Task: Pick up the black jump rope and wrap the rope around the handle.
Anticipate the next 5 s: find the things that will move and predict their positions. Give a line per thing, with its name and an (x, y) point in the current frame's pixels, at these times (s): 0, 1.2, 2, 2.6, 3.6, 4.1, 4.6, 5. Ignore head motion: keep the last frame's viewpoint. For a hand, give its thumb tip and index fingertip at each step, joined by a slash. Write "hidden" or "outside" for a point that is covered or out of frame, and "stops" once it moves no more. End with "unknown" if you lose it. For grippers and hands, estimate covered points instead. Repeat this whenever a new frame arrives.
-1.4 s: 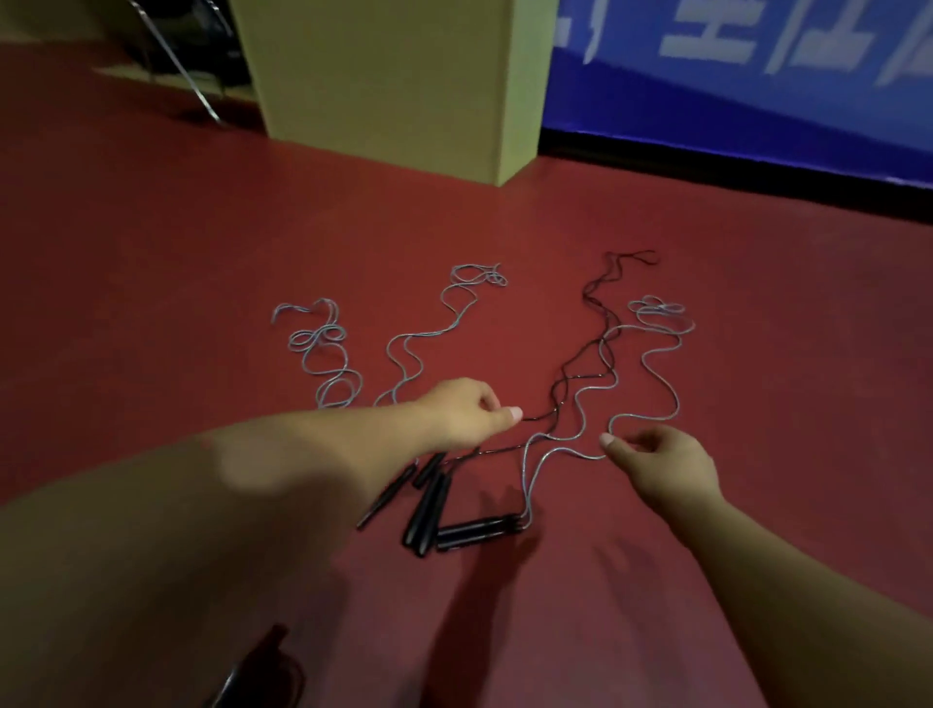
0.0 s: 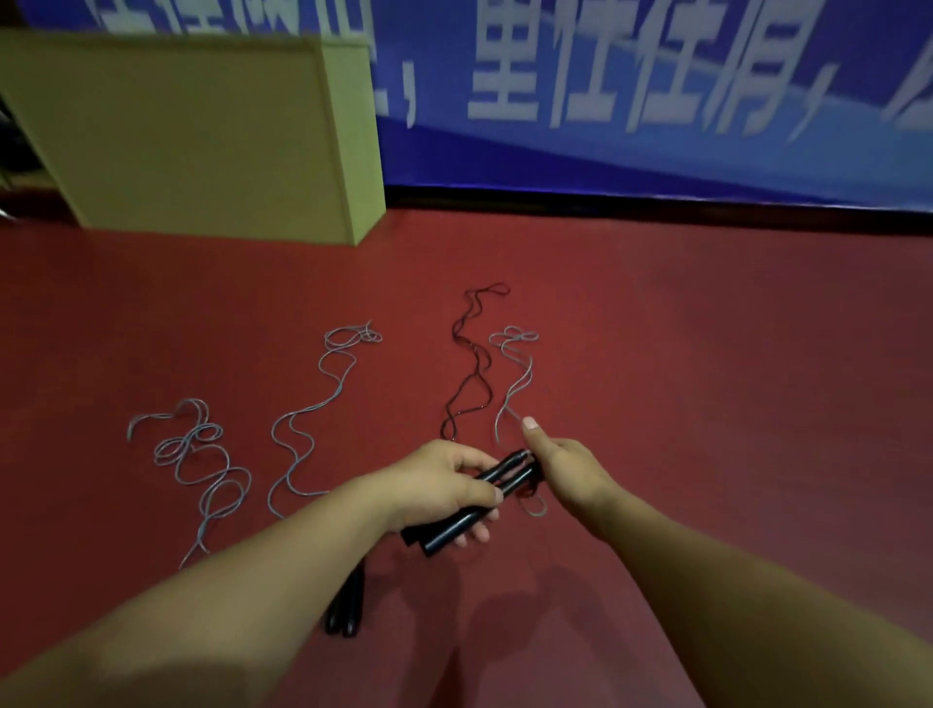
gray jump rope with black handles: (481, 499) (410, 402) (418, 413) (361, 395) (445, 494) (433, 485) (447, 496) (460, 510)
left hand: (497, 499)/(509, 486) (353, 368)/(339, 381) (423, 394)/(443, 392) (359, 412)/(356, 421) (407, 547)/(447, 524) (423, 468)/(425, 516) (428, 508)/(436, 511) (443, 524)/(464, 550)
right hand: (524, 415)/(519, 478) (478, 403)/(448, 400) (464, 451)/(454, 464) (521, 490)/(560, 513) (557, 382)/(566, 404) (541, 374)/(551, 397) (535, 381)/(545, 403) (527, 404)/(533, 418)

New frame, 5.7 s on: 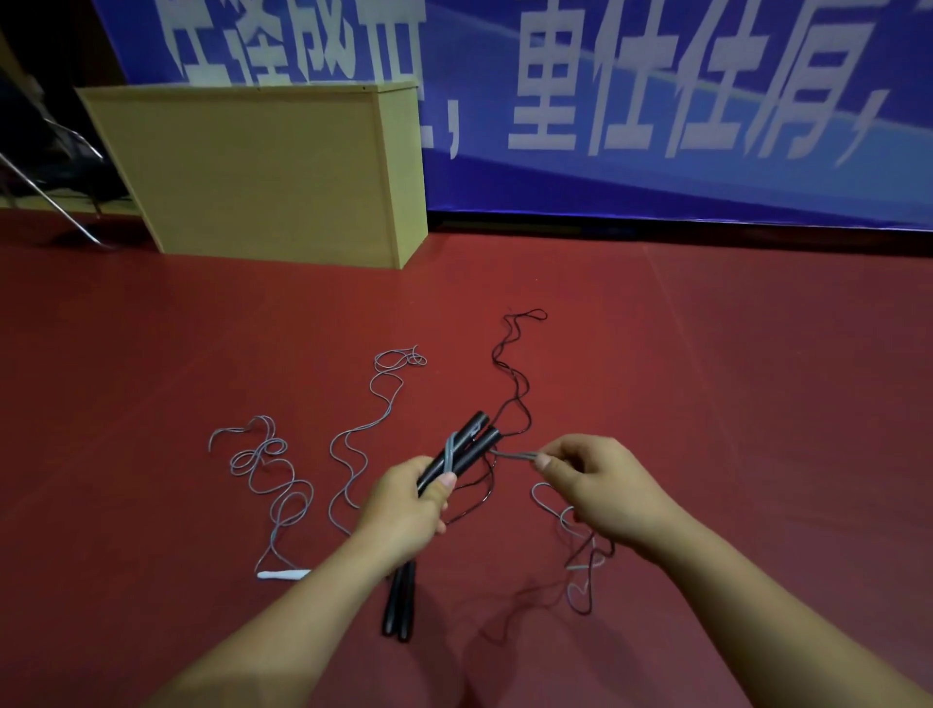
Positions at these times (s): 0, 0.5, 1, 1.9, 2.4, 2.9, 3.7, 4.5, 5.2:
gray jump rope with black handles: (452, 457) (464, 512) (511, 571) (484, 457) (421, 452) (457, 502) (522, 489) (441, 454) (497, 530)
left hand: (445, 473)/(452, 482) (456, 539)/(460, 532) (491, 595)/(491, 590) (484, 487)/(494, 477) (410, 477)/(420, 471) (439, 524)/(451, 503) (505, 526)/(531, 506) (432, 467)/(433, 459) (477, 543)/(480, 528)
right hand: (538, 456)/(538, 473) (542, 458)/(547, 491) (541, 467)/(545, 498) (524, 469)/(536, 517) (517, 497)/(529, 515) (538, 458)/(547, 478) (555, 467)/(565, 476) (511, 515)/(528, 518) (547, 453)/(559, 468)

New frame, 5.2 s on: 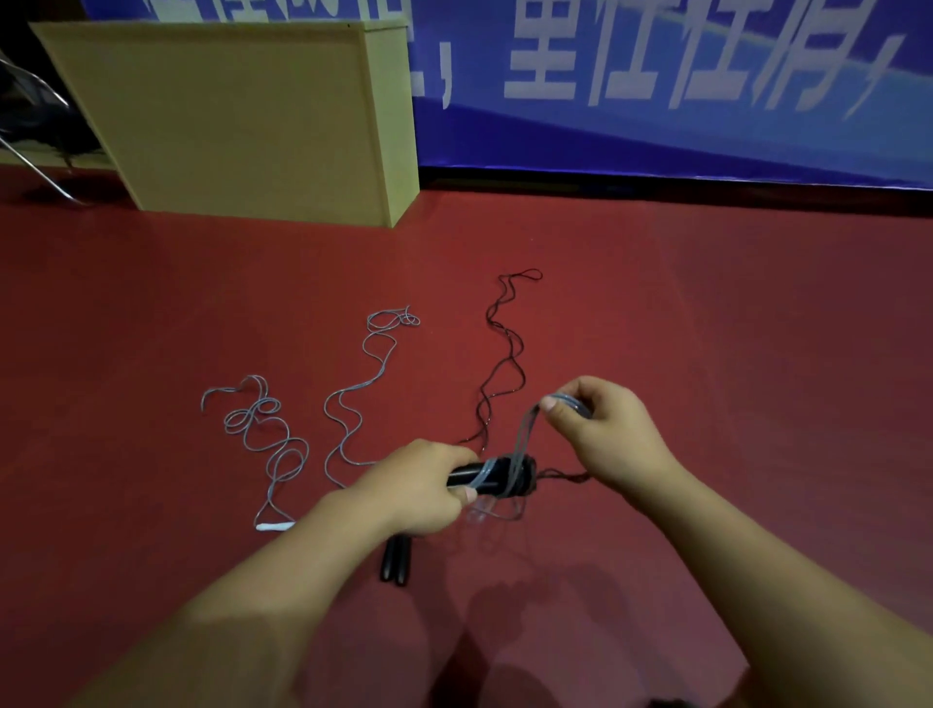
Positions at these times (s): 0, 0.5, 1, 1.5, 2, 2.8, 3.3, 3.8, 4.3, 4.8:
gray jump rope with black handles: (493, 476) (531, 456) (468, 390) (445, 381) (422, 381) (515, 483) (542, 485) (475, 380) (451, 372) (433, 377)
left hand: (473, 488)/(476, 475) (505, 480)/(523, 463) (459, 414)/(472, 409) (441, 403)/(453, 398) (418, 405)/(428, 403) (498, 494)/(499, 473) (517, 500)/(530, 495) (473, 408)/(481, 404) (449, 396)/(459, 395) (427, 402)/(426, 404)
right hand: (544, 399)/(556, 415) (552, 408)/(560, 414) (511, 421)/(510, 444) (501, 431)/(529, 454) (511, 434)/(534, 461) (532, 411)/(534, 417) (545, 421)/(562, 428) (534, 412)/(535, 430) (516, 433)/(515, 422) (492, 422)/(507, 451)

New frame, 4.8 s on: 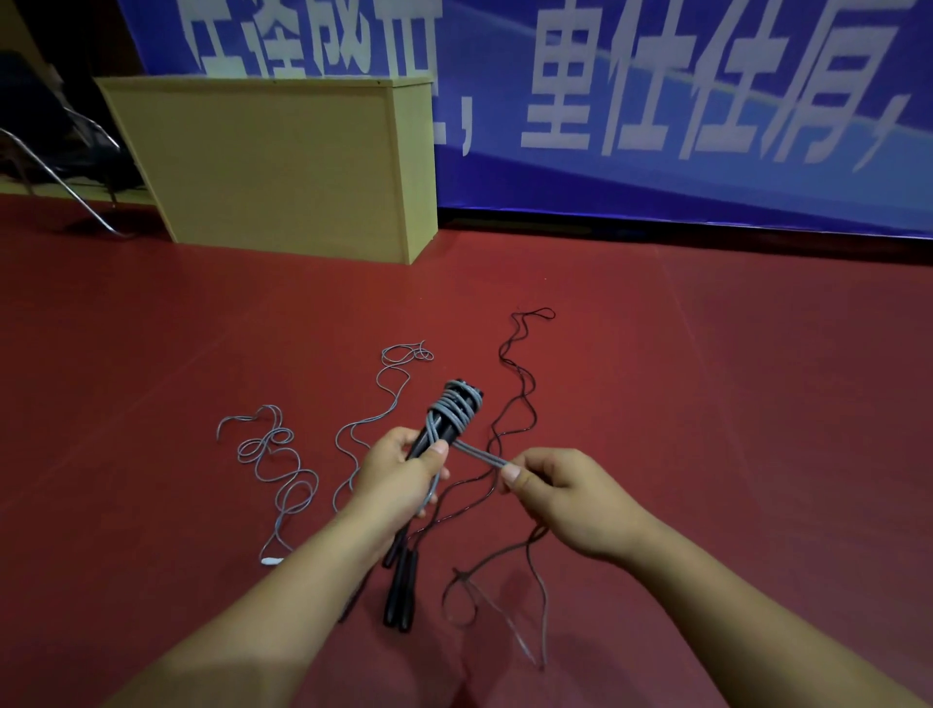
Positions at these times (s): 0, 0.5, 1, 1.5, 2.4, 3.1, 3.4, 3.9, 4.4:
gray jump rope with black handles: (446, 419) (475, 456) (541, 535) (520, 471) (461, 427) (454, 429) (457, 423) (469, 432) (503, 495)
left hand: (440, 444)/(439, 445) (464, 478)/(461, 461) (516, 550)/(530, 532) (498, 492)/(522, 491) (455, 447)/(462, 453) (444, 454)/(441, 445) (446, 450)/(443, 442) (456, 463)/(450, 449) (488, 506)/(492, 472)
right hand: (503, 467)/(517, 497) (530, 439)/(528, 461) (548, 445)/(556, 466) (543, 473)/(549, 475) (516, 485)/(536, 508) (517, 489)/(530, 504) (521, 472)/(515, 466) (511, 469)/(519, 504) (533, 462)/(526, 491)

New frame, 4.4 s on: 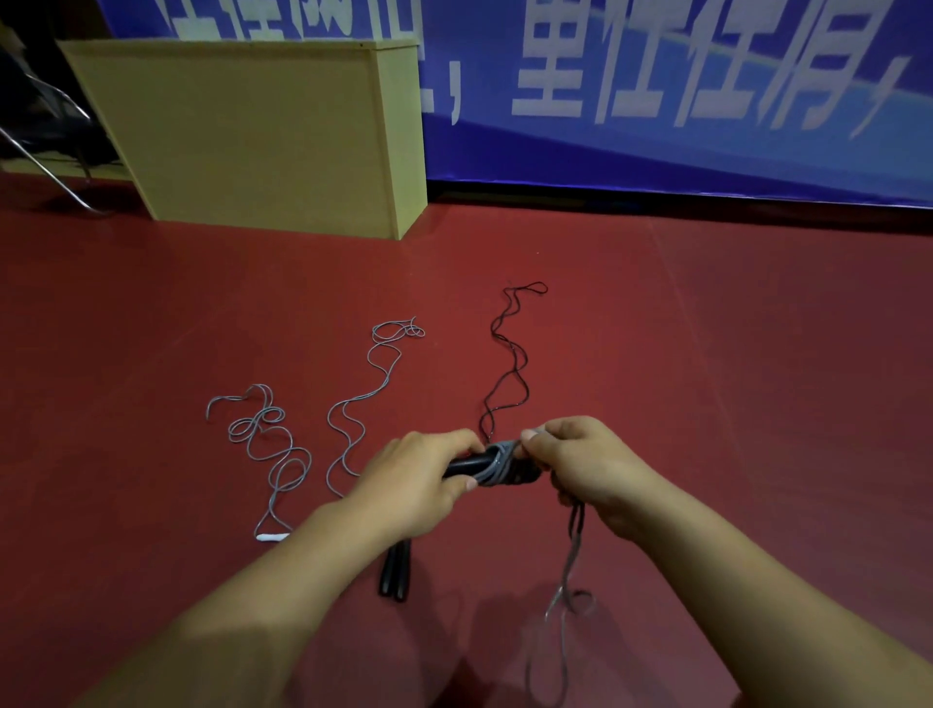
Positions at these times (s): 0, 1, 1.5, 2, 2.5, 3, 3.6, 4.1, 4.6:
gray jump rope with black handles: (493, 466) (498, 412) (454, 374) (449, 381) (488, 437) (522, 507) (558, 491) (532, 417) (451, 381)
left hand: (477, 477)/(482, 444) (478, 433)/(485, 426) (440, 401)/(434, 397) (439, 411)/(430, 405) (468, 459)/(465, 422) (487, 514)/(493, 494) (515, 499)/(517, 483) (511, 436)/(504, 430) (435, 397)/(429, 407)
right hand: (522, 432)/(516, 461) (511, 444)/(516, 465) (495, 450)/(503, 445) (487, 466)/(488, 477) (502, 459)/(504, 476) (509, 468)/(532, 459) (539, 427)/(544, 435) (545, 428)/(549, 446) (480, 462)/(479, 475)

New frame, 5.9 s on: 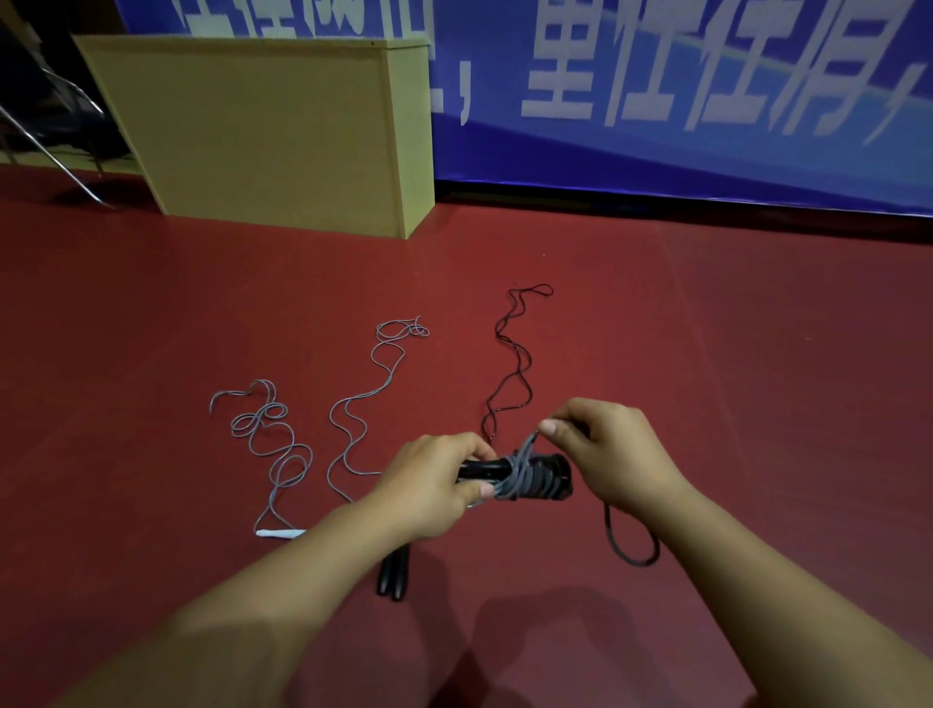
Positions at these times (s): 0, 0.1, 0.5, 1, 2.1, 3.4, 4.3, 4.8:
gray jump rope with black handles: (519, 476) (520, 488) (547, 545) (539, 435) (484, 421) (536, 490) (493, 429) (469, 459)
left hand: (492, 484)/(493, 460) (495, 495)/(493, 473) (507, 541)/(509, 524) (499, 465)/(497, 445) (458, 437)/(447, 421) (490, 470)/(482, 422) (470, 428)/(465, 407) (459, 458)/(468, 432)
right hand: (542, 420)/(547, 430) (535, 425)/(542, 433) (518, 450)/(536, 455) (553, 449)/(556, 456) (488, 478)/(504, 498) (506, 441)/(517, 482) (469, 471)/(500, 486) (485, 455)/(492, 465)

